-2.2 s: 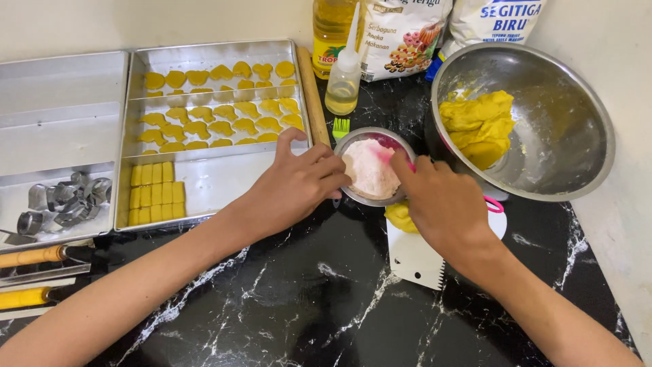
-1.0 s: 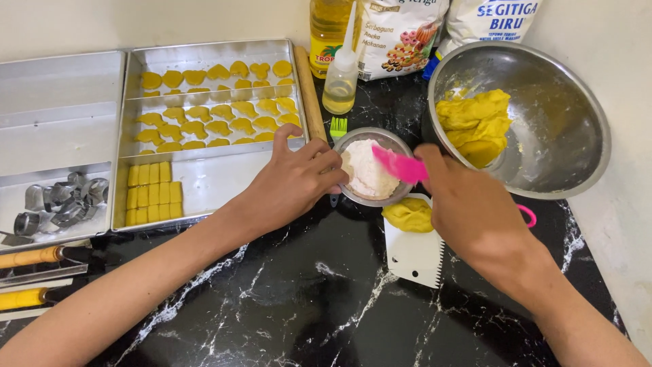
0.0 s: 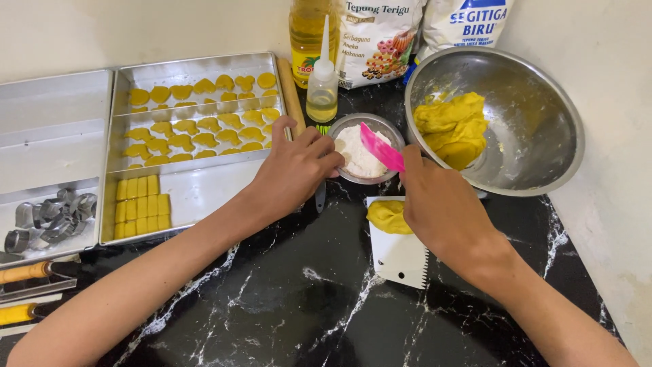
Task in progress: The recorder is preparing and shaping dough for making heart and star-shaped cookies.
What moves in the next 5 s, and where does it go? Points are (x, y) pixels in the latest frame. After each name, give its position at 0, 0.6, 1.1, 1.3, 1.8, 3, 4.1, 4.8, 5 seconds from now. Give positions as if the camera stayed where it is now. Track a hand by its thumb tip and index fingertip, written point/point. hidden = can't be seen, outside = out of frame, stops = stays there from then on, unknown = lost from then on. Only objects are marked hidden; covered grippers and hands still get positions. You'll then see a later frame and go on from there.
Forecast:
pink plastic spatula: (399, 162) (400, 165) (356, 181) (350, 178) (370, 183) (383, 186) stops
small lump of yellow dough: (390, 216) (390, 216) (390, 216) (390, 216) (390, 216) (399, 217) (319, 239) (288, 273) (279, 258)
left hand: (333, 170)/(336, 163) (336, 161)/(337, 151) (293, 171)/(279, 169) (288, 174)/(281, 173) (333, 219)/(330, 210) (381, 238)/(380, 182) (311, 244)/(309, 224) (266, 282)/(293, 247) (258, 266)/(277, 231)
right hand: (411, 182)/(415, 167) (415, 187)/(417, 177) (373, 211)/(364, 175) (373, 220)/(354, 171) (377, 197)/(381, 186) (400, 221)/(392, 195) (353, 231)/(337, 208) (349, 274)/(313, 246) (337, 259)/(304, 229)

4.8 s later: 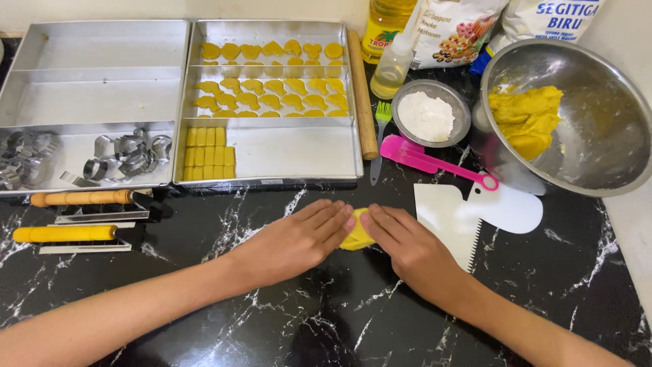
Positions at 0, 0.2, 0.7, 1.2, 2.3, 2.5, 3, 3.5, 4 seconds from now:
small lump of yellow dough: (358, 230) (349, 215) (339, 206) (335, 235) (245, 249) (217, 227) (205, 213) (261, 209) (321, 211)
left hand: (318, 242)/(350, 213) (312, 226)/(334, 196) (328, 226)/(321, 198) (317, 267)/(327, 225) (218, 261)/(239, 239) (190, 248)/(205, 226) (189, 233)/(206, 200) (249, 227)/(266, 201) (304, 224)/(323, 196)
right hand: (396, 248)/(369, 215) (387, 233)/(362, 198) (376, 225)/(353, 189) (373, 250)/(348, 224) (280, 260)/(252, 236) (250, 235)/(226, 213) (254, 219)/(220, 195) (300, 222)/(275, 197) (360, 223)/(330, 197)

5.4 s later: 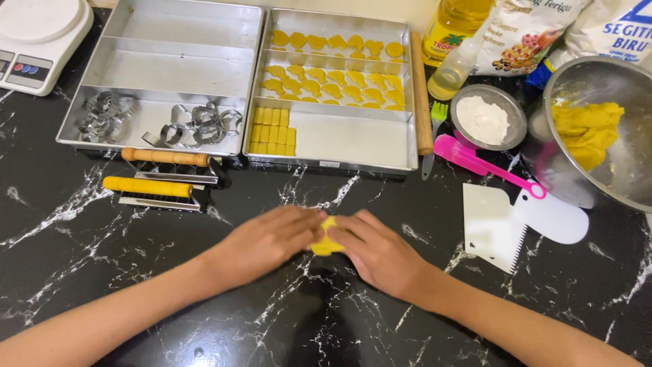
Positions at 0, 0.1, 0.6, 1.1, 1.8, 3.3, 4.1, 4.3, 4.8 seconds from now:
small lump of yellow dough: (327, 236) (323, 220) (358, 196) (351, 192) (359, 202) (341, 197) (321, 194) (321, 199) (325, 204)
left hand: (299, 247)/(320, 227) (294, 227)/(313, 210) (344, 210)/(348, 173) (346, 191)/(346, 185) (357, 227)/(362, 174) (362, 228)/(343, 174) (339, 188)/(332, 201) (336, 192)/(329, 207) (335, 190)/(335, 201)
right hand: (346, 251)/(331, 231) (342, 232)/(327, 212) (369, 181)/(354, 186) (341, 225)/(353, 161) (349, 209)/(359, 196) (355, 205)/(345, 196) (371, 181)/(369, 176) (367, 178)/(368, 169) (358, 184)/(363, 171)

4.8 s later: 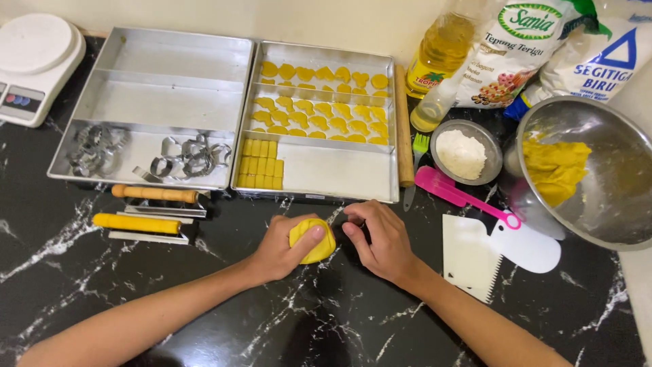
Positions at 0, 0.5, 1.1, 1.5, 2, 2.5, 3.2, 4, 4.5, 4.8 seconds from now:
small lump of yellow dough: (313, 241) (302, 233) (329, 244) (357, 252) (370, 236) (375, 250) (341, 225) (339, 233) (340, 219) (343, 234)
left hand: (322, 228)/(323, 237) (307, 216)/(311, 234) (296, 231)/(340, 215) (291, 207)/(324, 205) (303, 213)/(321, 206) (307, 218)/(321, 209) (335, 238)/(341, 210) (330, 234)/(337, 219) (333, 236)/(339, 215) (332, 240)/(331, 240)
right hand: (345, 223)/(350, 211) (343, 224)/(349, 211) (309, 288)/(322, 217) (331, 254)/(343, 231) (351, 232)/(351, 237) (367, 200)/(364, 246) (353, 212)/(341, 208) (343, 236)/(344, 217) (350, 217)/(355, 210) (346, 230)/(346, 218)

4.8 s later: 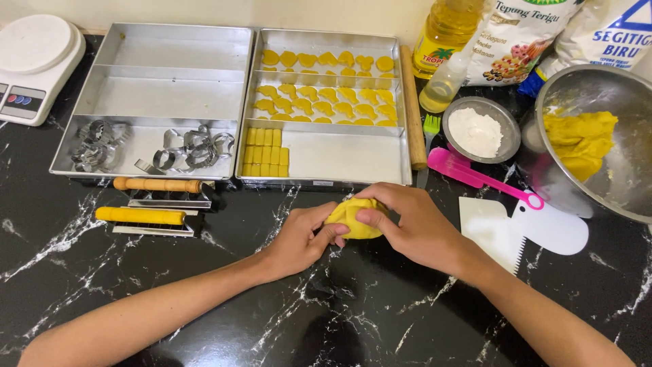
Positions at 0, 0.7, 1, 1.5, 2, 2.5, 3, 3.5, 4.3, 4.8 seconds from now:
small lump of yellow dough: (357, 218) (348, 221) (348, 222) (343, 230) (346, 209) (349, 209) (318, 202) (280, 212) (359, 259) (249, 206)
left hand: (345, 225)/(345, 225) (343, 220)/(348, 224) (349, 223)/(348, 209) (332, 217)/(331, 214) (333, 215)/(339, 193) (344, 227)/(337, 201) (323, 219)/(311, 197) (275, 231)/(286, 195) (353, 275)/(359, 253) (256, 217)/(251, 199)
right hand: (360, 213)/(359, 200) (356, 214)/(355, 199) (356, 217)/(357, 202) (348, 226)/(355, 217) (364, 197)/(370, 197) (353, 214)/(354, 190) (379, 193)/(381, 182) (373, 211)/(372, 199) (377, 208)/(377, 202) (379, 207)/(382, 204)

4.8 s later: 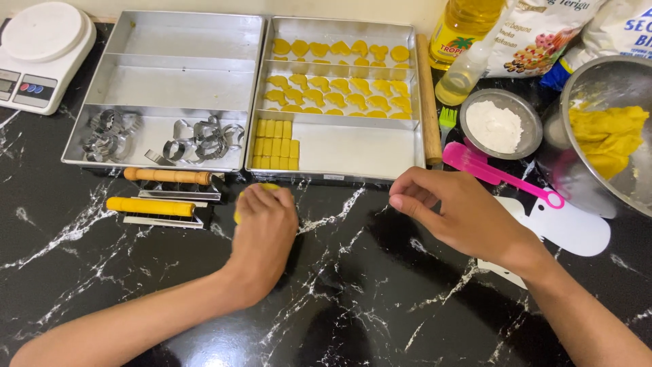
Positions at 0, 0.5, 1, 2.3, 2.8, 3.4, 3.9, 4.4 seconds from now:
small lump of yellow dough: (259, 201) (277, 192) (304, 192) (348, 190) (358, 209) (339, 212) (337, 213) (326, 213)
left hand: (266, 212)/(261, 193) (297, 205)/(298, 179) (325, 208)/(332, 182) (328, 159)/(352, 163) (368, 211)/(381, 188) (343, 191)/(358, 192) (348, 187)/(363, 198) (343, 176)/(329, 212)
right hand: (392, 203)/(395, 200) (394, 204)/(397, 198) (401, 198)/(406, 191) (408, 180)/(411, 176) (407, 182)/(410, 177) (403, 181)/(408, 178) (399, 185)/(405, 180) (392, 191)/(398, 188)

